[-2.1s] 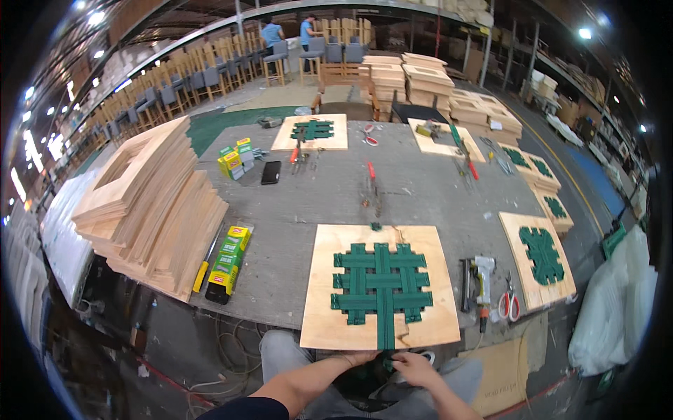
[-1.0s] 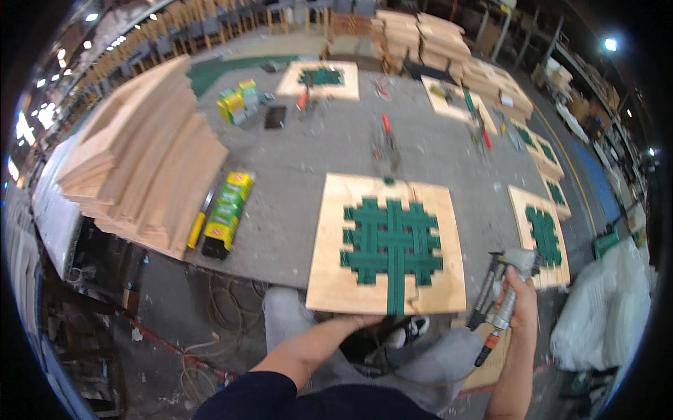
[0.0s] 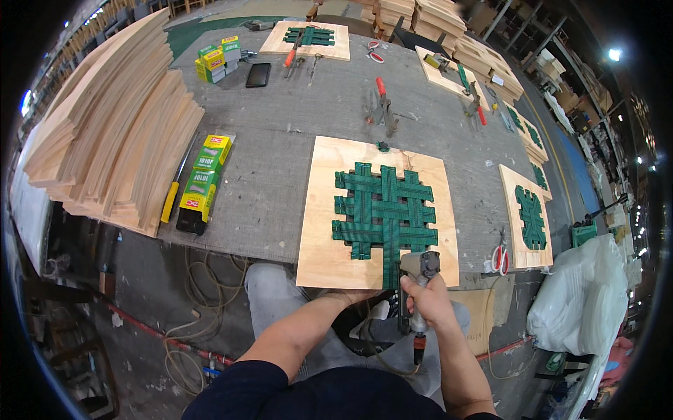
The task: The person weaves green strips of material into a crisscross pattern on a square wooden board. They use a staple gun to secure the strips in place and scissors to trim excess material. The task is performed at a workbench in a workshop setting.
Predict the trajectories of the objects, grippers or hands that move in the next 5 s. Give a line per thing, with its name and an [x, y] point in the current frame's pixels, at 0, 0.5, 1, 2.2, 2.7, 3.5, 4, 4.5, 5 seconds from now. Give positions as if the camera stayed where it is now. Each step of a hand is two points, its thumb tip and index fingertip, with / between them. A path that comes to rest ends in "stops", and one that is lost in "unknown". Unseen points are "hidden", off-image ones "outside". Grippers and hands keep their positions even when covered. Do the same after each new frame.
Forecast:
pneumatic staple gun: [416, 286] [412, 287] [424, 289] [426, 300] [426, 299] [428, 301] [428, 301] [440, 301] [420, 285]
long green webbing strap: [390, 275] [390, 275] [386, 265] [379, 287] [389, 294] [386, 286] [395, 296] [361, 274] [362, 276]
left hand: [357, 265]/[369, 255] [356, 261]/[370, 253] [387, 282]/[383, 269] [380, 313]/[382, 312] [392, 313]/[393, 314] [395, 282]/[396, 287] [406, 285]/[410, 286] [402, 201]/[400, 210] [401, 199]/[402, 208]
right hand: [403, 279]/[404, 279] [396, 280]/[399, 280] [415, 280]/[418, 279] [419, 284]/[423, 280] [419, 283]/[421, 280] [421, 285]/[422, 283] [419, 286]/[421, 280] [429, 288]/[428, 288] [409, 270]/[409, 272]

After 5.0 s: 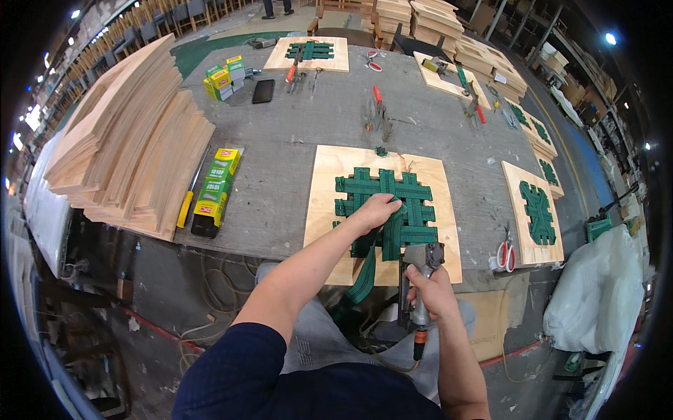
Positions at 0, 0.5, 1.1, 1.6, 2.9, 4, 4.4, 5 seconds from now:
pneumatic staple gun: [420, 280] [416, 279] [404, 283] [475, 270] [482, 234] stops
red and white scissors: [506, 252] [506, 252] [506, 252] [506, 252] [511, 257] [412, 261] [510, 245] [508, 247]
long green webbing strap: [366, 275] [369, 277] [368, 280] [389, 259] [366, 256] [378, 267] [346, 329] [348, 311]
left hand: [401, 200]/[403, 209] [402, 201]/[403, 210] [399, 200]/[399, 208] [390, 268]/[384, 256] [379, 215]/[381, 217] [396, 231]/[404, 238] [352, 297]/[356, 302] [343, 279]/[350, 283]
right hand: [408, 267]/[409, 268] [402, 269]/[404, 270] [389, 273]/[393, 272] [483, 241]/[480, 248] [508, 251]/[509, 240] [416, 266]/[415, 248] [503, 242]/[514, 235] [448, 278]/[456, 273]

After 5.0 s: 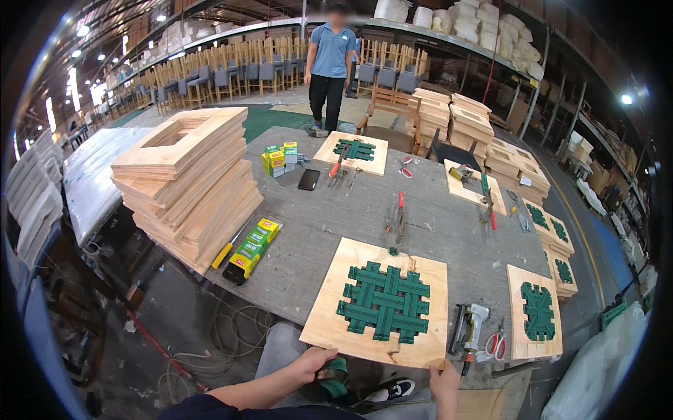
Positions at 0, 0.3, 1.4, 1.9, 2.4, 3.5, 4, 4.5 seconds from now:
square wooden board with green webbing: [383, 301] [374, 300] [362, 294] stops
long green webbing strap: [333, 376] [327, 366] [350, 362] [326, 362] [348, 347] [368, 349] [385, 352] [360, 316]
left hand: [336, 348]/[342, 354] [325, 336]/[329, 342] [345, 331]/[335, 292] [296, 315]/[285, 287] [304, 327]/[307, 326] [340, 304]/[344, 303] [369, 288]/[365, 289] [369, 300]/[363, 298]
right hand: [433, 365]/[441, 362] [418, 372]/[428, 371] [344, 398]/[340, 391] [348, 403]/[347, 401] [359, 382]/[356, 381] [405, 399]/[404, 399] [398, 405]/[400, 400] [368, 315]/[368, 310]

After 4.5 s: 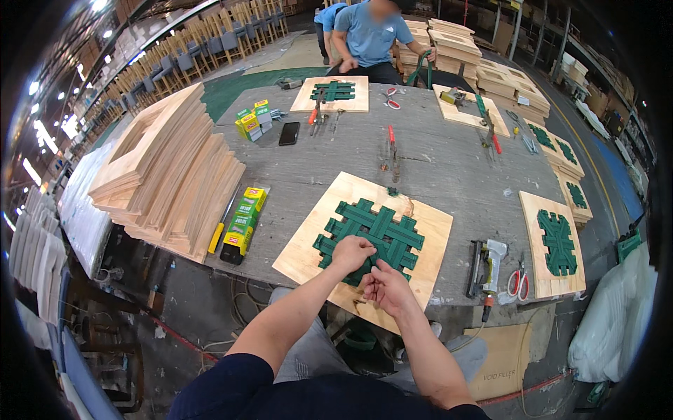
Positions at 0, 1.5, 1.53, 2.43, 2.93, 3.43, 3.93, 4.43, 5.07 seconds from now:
long green webbing strap: [368, 269] [407, 285] [409, 287] [398, 297] [397, 295] [390, 282] stops
left hand: [375, 250]/[368, 249] [365, 231]/[364, 233] [365, 231]/[364, 233] [365, 223]/[357, 206] [360, 201]/[361, 205] [357, 234]/[354, 219] [357, 237]/[353, 219] [361, 208]/[354, 201] [365, 215]/[358, 224]
right hand: [375, 268]/[376, 261] [376, 241]/[367, 249] [377, 246]/[370, 252] [410, 326]/[420, 328] [417, 329]/[421, 329] [399, 308]/[414, 291] stops

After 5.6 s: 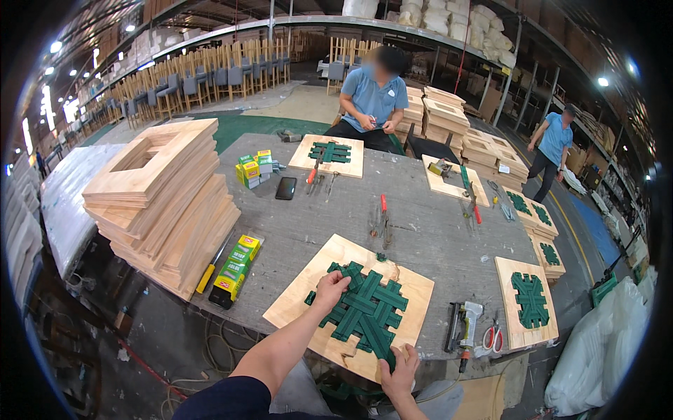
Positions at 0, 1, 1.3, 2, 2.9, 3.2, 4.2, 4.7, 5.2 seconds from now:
left hand: [351, 276]/[347, 282] [349, 276]/[346, 282] [350, 277]/[346, 282] [349, 277]/[346, 283] [347, 275]/[348, 277] [349, 277]/[351, 279] [351, 277]/[348, 274] [344, 267]/[342, 267] [339, 265]/[337, 266]
right hand: [381, 363]/[395, 350] [380, 362]/[394, 349] [381, 363]/[394, 349] [381, 363]/[394, 350] [386, 314]/[389, 307] [363, 276]/[365, 269] [361, 273]/[358, 270] [352, 266]/[351, 263] [348, 265]/[349, 264]

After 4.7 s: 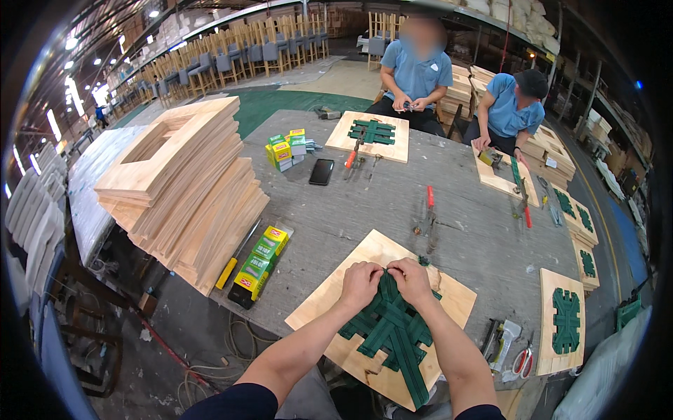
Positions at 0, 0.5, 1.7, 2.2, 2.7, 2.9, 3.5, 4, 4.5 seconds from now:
pneumatic staple gun: [502, 344] [502, 344] [500, 346] [505, 339] [414, 284] [405, 281] [402, 281] [398, 281] [397, 284]
right hand: [390, 270]/[390, 267] [386, 265]/[388, 264] [504, 346]/[512, 348] [505, 331]/[514, 322] [400, 263]/[407, 264] [390, 262]/[396, 269] [387, 264]/[393, 270] [385, 264]/[391, 269] [383, 270]/[389, 270]

